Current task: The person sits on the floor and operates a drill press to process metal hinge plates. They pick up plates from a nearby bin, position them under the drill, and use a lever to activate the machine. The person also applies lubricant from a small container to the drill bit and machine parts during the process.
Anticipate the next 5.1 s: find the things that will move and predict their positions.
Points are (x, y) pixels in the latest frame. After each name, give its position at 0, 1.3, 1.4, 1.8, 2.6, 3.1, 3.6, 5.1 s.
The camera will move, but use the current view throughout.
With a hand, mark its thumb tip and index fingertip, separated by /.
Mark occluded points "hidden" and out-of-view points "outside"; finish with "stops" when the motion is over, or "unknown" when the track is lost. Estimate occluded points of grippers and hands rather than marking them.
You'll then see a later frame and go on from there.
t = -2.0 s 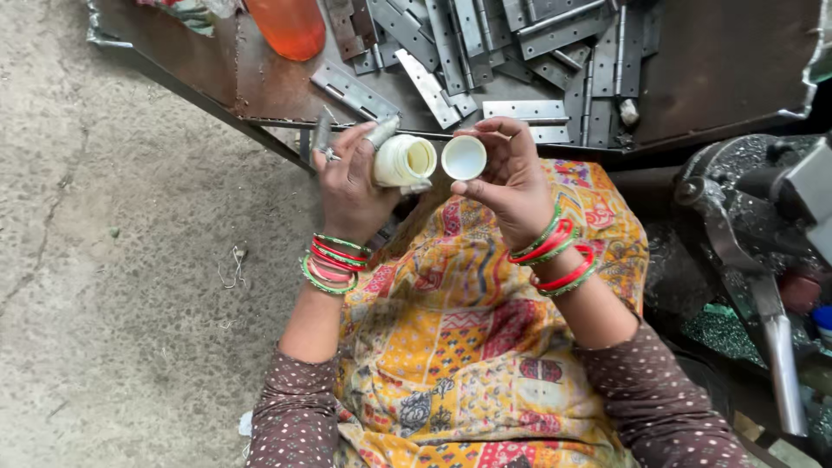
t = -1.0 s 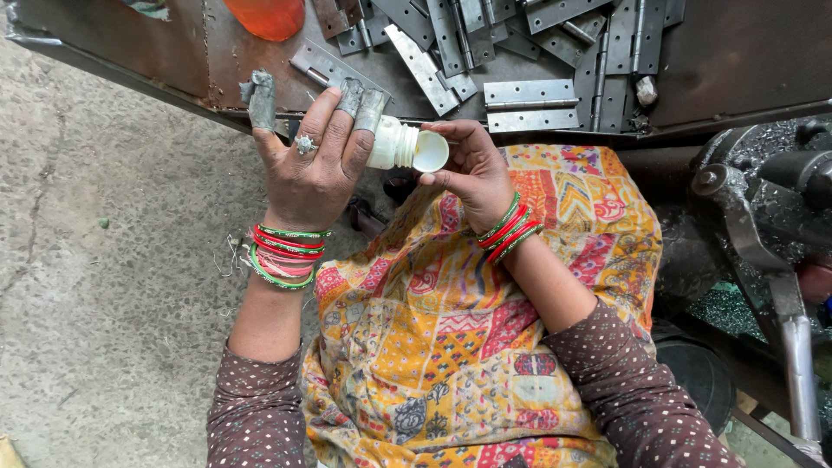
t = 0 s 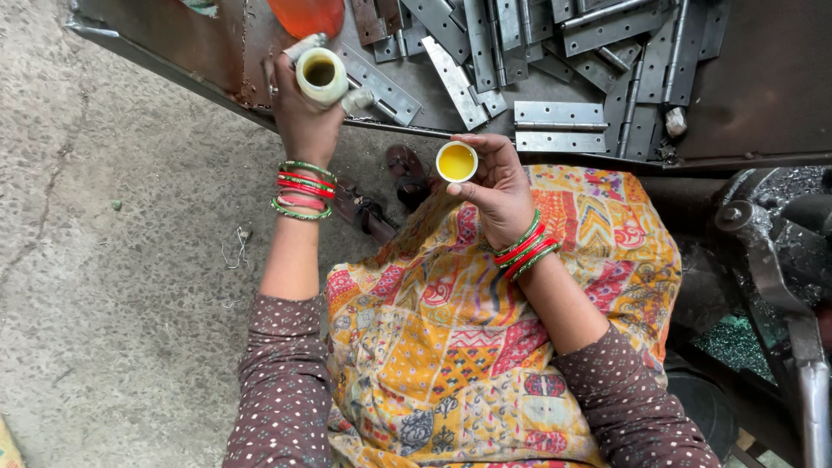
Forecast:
small white plastic oil bottle: (321, 78) (340, 82) stops
white bottle cap: (456, 162) (590, 182) (651, 196) (817, 225) outside outside outside (830, 263)
left hand: (363, 91)/(300, 48) (526, 215)/(541, 154) (576, 220)/(610, 155) (716, 236)/(756, 185) (790, 196)/outside outside outside (826, 300)/outside
right hand: (449, 188)/(467, 142) (579, 213)/(606, 157) (638, 230)/(667, 174) (800, 255)/outside (827, 201)/outside outside outside outside

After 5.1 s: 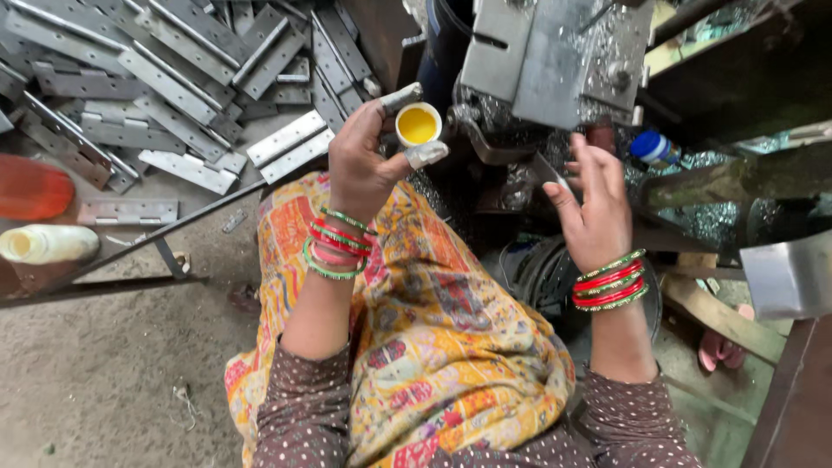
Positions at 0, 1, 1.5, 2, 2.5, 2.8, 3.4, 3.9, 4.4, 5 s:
white bottle cap: (417, 125) (468, 119) (466, 119) (467, 119) (467, 119) stops
bent metal drill press lever: (551, 177) (524, 204) (521, 206) stops
left hand: (438, 147)/(408, 96) (458, 139)/(455, 96) (459, 140)/(453, 98) (457, 137)/(454, 100) (458, 136)/(456, 101) (459, 135)/(457, 99) (457, 131)/(453, 96) stops
right hand: (544, 181)/(576, 129) (525, 227)/(537, 212) (521, 229)/(534, 214) (520, 231)/(533, 215) (519, 231)/(533, 216) (519, 231)/(532, 215) (520, 231)/(532, 215) (518, 230)/(528, 216) stops

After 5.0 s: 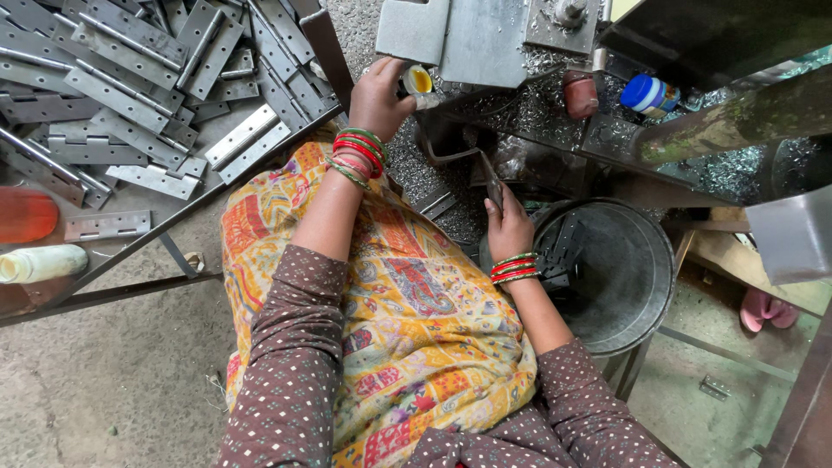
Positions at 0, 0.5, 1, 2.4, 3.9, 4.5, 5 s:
white bottle cap: (419, 81) (408, 82) (405, 77) (416, 81) (402, 82) (416, 83) (419, 84)
left hand: (410, 99)/(403, 62) (413, 95)/(394, 67) (408, 89)/(394, 61) (411, 98)/(400, 64) (401, 99)/(385, 67) (411, 103)/(399, 64) (417, 104)/(410, 68)

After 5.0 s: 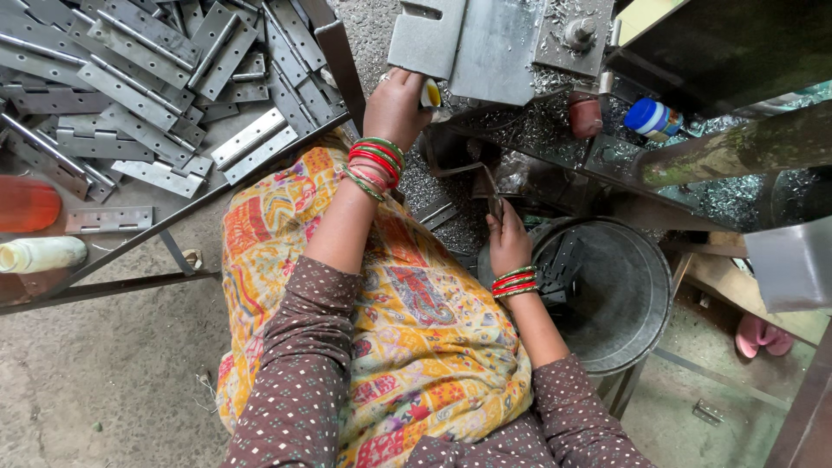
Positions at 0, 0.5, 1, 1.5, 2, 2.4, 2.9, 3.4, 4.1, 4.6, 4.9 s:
white bottle cap: (430, 95) (404, 87) (407, 85) (409, 91) (408, 94) (412, 89) (411, 95) (412, 78) (414, 93) (416, 85) (422, 91)
bent metal drill press lever: (493, 190) (496, 190) (496, 187) (493, 189) (499, 190) (496, 186) (499, 188) (501, 175) (495, 191) stops
left hand: (427, 114)/(422, 79) (406, 99)/(384, 69) (410, 104)/(387, 80) (409, 109)/(386, 77) (411, 110)/(388, 80) (412, 111)/(389, 77) (410, 115)/(387, 81) (407, 105)/(392, 65) (415, 104)/(395, 67) (408, 105)/(396, 70) (416, 109)/(408, 76)
right hand: (492, 216)/(501, 198) (493, 218)/(505, 199) (491, 218)/(504, 200) (483, 221)/(505, 196) (481, 226)/(510, 200) (477, 233)/(508, 203) (484, 239)/(515, 210) (475, 234)/(517, 201) stops

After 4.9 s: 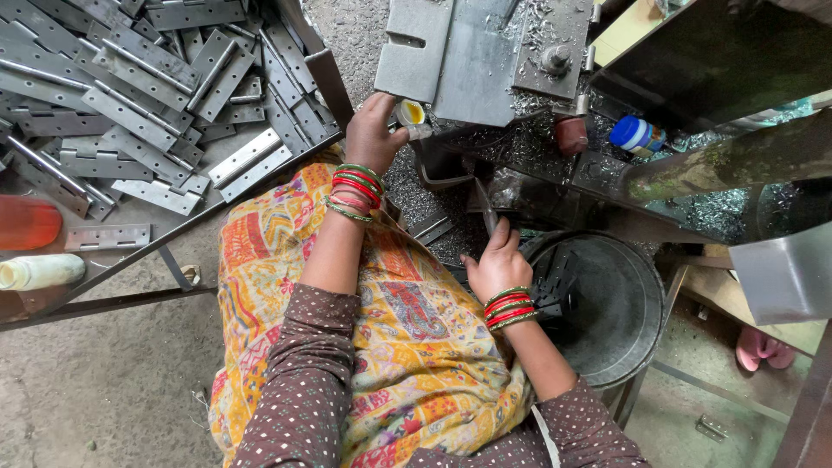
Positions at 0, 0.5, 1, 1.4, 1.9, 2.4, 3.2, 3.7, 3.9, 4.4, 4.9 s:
white bottle cap: (411, 113) (422, 116) (393, 115) (391, 118) (391, 121) (386, 113) (385, 117) (383, 121) (391, 118) (387, 119) (385, 123)
bent metal drill press lever: (485, 205) (485, 208) (480, 206) (479, 205) (494, 201) (492, 193) (501, 195) (496, 201) (483, 208) (486, 206) (498, 206)
left hand: (405, 130)/(396, 99) (420, 131)/(412, 110) (397, 131)/(380, 95) (394, 135)/(374, 111) (390, 133)/(373, 102) (388, 134)/(369, 104) (384, 138)/(363, 113) (382, 139)/(359, 113) (388, 139)/(367, 110) (390, 135)/(367, 104) (390, 135)/(364, 103)
right hand: (463, 255)/(507, 216) (463, 254)/(505, 216) (460, 247)/(495, 220) (460, 250)/(494, 213) (473, 251)/(510, 226) (490, 251)/(516, 233) (496, 260)/(525, 245) (484, 258)/(515, 246) (454, 245)/(481, 231) (471, 260)/(499, 243) (481, 261)/(516, 248)

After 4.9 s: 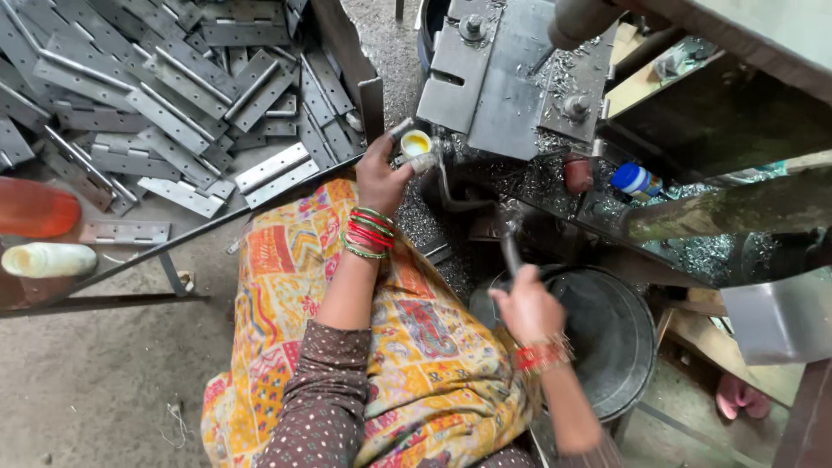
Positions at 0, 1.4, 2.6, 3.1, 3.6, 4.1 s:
small white plastic oil bottle: (49, 260) (49, 260) (49, 260) (49, 260) (72, 298) (34, 315)
white bottle cap: (416, 144) hidden (224, 246) (69, 380) (73, 365) (71, 353)
bent metal drill press lever: (508, 233) (508, 229) (492, 211) stops
left hand: (420, 155)/(399, 124) (462, 149)/(459, 147) (223, 267)/(192, 236) (93, 381)/(49, 380) (94, 362)/(43, 371) (91, 357)/(33, 361)
right hand: (490, 283)/(524, 273) (495, 281)/(528, 273) (334, 264)/(327, 225) (105, 309)/(48, 263) (88, 316)/(39, 291) (61, 311)/outside

